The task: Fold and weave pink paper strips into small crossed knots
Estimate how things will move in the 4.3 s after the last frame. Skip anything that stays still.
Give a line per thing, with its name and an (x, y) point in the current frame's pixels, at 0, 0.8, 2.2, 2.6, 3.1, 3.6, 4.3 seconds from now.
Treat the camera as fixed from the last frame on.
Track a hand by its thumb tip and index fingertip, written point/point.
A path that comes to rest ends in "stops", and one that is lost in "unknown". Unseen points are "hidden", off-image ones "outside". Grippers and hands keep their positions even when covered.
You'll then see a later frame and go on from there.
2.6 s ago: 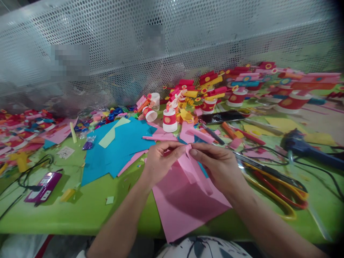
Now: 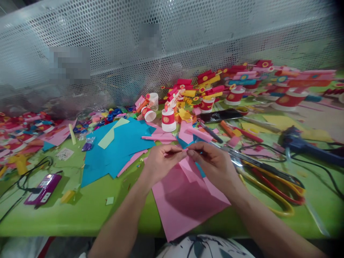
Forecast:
left hand: (188, 152)/(187, 154) (187, 153)/(187, 153) (186, 147)/(186, 147) (187, 150)/(187, 152) (185, 148)/(187, 151) (182, 143)/(181, 157) (181, 143)/(183, 154)

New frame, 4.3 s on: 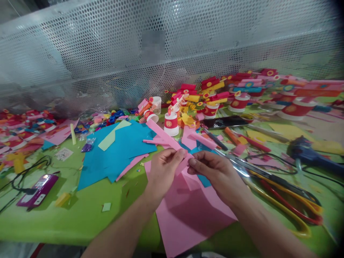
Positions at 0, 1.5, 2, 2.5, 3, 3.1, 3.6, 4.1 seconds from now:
crossed pink paper strips: (187, 156) (204, 161) (201, 163) (193, 156) (193, 155) (193, 155) (190, 155) (190, 154)
left hand: (186, 148)/(187, 160) (202, 169)/(203, 160) (200, 167)/(197, 166) (192, 160)/(192, 157) (192, 156)/(193, 153) (192, 156)/(193, 153) (189, 153)/(190, 154) (189, 154)/(190, 154)
right hand: (189, 158)/(192, 162) (201, 169)/(200, 166) (200, 167)/(199, 169) (192, 160)/(193, 161) (191, 156)/(193, 160) stops

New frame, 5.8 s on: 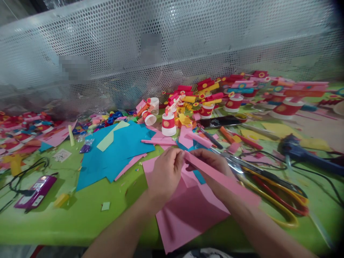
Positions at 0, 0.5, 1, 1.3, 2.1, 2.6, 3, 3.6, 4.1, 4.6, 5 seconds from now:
crossed pink paper strips: (187, 156) (184, 154) (187, 154) (188, 156) (188, 152) (184, 155) (176, 150) (185, 150) (186, 152) (185, 153) (183, 154)
left hand: (184, 152)/(185, 158) (179, 149)/(182, 156) (184, 150)/(187, 162) (187, 155)/(187, 160) (187, 152)/(187, 153) (183, 154)/(185, 156) (176, 144)/(175, 145) (184, 149)/(184, 150) (183, 150)/(182, 156) stops
right hand: (189, 157)/(188, 160) (182, 160)/(184, 156) (187, 153)/(188, 159) (186, 155)/(188, 158) (189, 152)/(189, 159) (189, 154)/(185, 163) (184, 156)/(182, 152) (185, 153)/(186, 157) (186, 152)/(191, 160) (184, 154)/(186, 158) (183, 155)/(185, 159)

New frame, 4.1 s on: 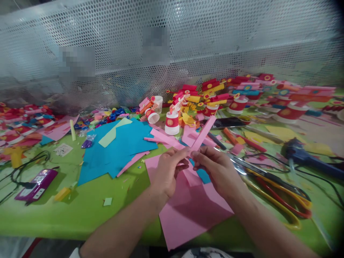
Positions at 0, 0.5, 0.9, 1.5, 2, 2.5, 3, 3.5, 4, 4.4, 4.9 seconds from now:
left hand: (189, 149)/(187, 154) (188, 149)/(188, 153) (188, 150)/(185, 153) (188, 149)/(189, 153) (188, 149)/(187, 152) (186, 150)/(185, 152) (190, 148)/(189, 153) (190, 148)/(189, 149) (193, 151)/(192, 148) (195, 150)/(195, 151) (189, 147)/(189, 149)
right hand: (192, 151)/(196, 159) (190, 152)/(191, 157) (189, 153)/(190, 158) (190, 152)/(191, 156) (189, 154)/(191, 156) (192, 156)/(189, 152) (195, 156)/(189, 152) (195, 154)/(191, 151) (193, 154)/(194, 155) stops

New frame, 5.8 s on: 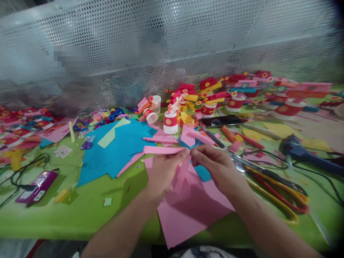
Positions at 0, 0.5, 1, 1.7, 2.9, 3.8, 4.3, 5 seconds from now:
left hand: (189, 148)/(187, 147) (193, 150)/(192, 151) (192, 153)/(192, 155) (193, 154)/(198, 151) (194, 152)/(194, 152) (193, 153)/(194, 149) (192, 153)/(190, 153) (191, 151)/(185, 161)

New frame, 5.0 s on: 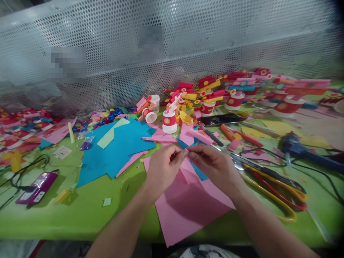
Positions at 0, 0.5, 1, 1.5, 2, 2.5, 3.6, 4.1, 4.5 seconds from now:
crossed pink paper strips: (187, 152) (187, 153) (186, 153) (188, 158) (187, 157) (186, 154) (194, 147) (184, 150) (185, 150)
left hand: (188, 150)/(183, 160) (189, 149)/(188, 155) (190, 151)/(188, 157) (191, 154)/(188, 161) (189, 151)/(188, 156) (189, 154)/(187, 156) (195, 148)/(192, 144) unknown
right hand: (188, 153)/(184, 151) (187, 156)/(184, 152) (189, 156)/(184, 151) (188, 158)/(188, 157) (187, 158)/(188, 157) (188, 155)/(186, 153) (195, 145)/(196, 143) (188, 150)/(188, 148) (186, 152)/(187, 150)

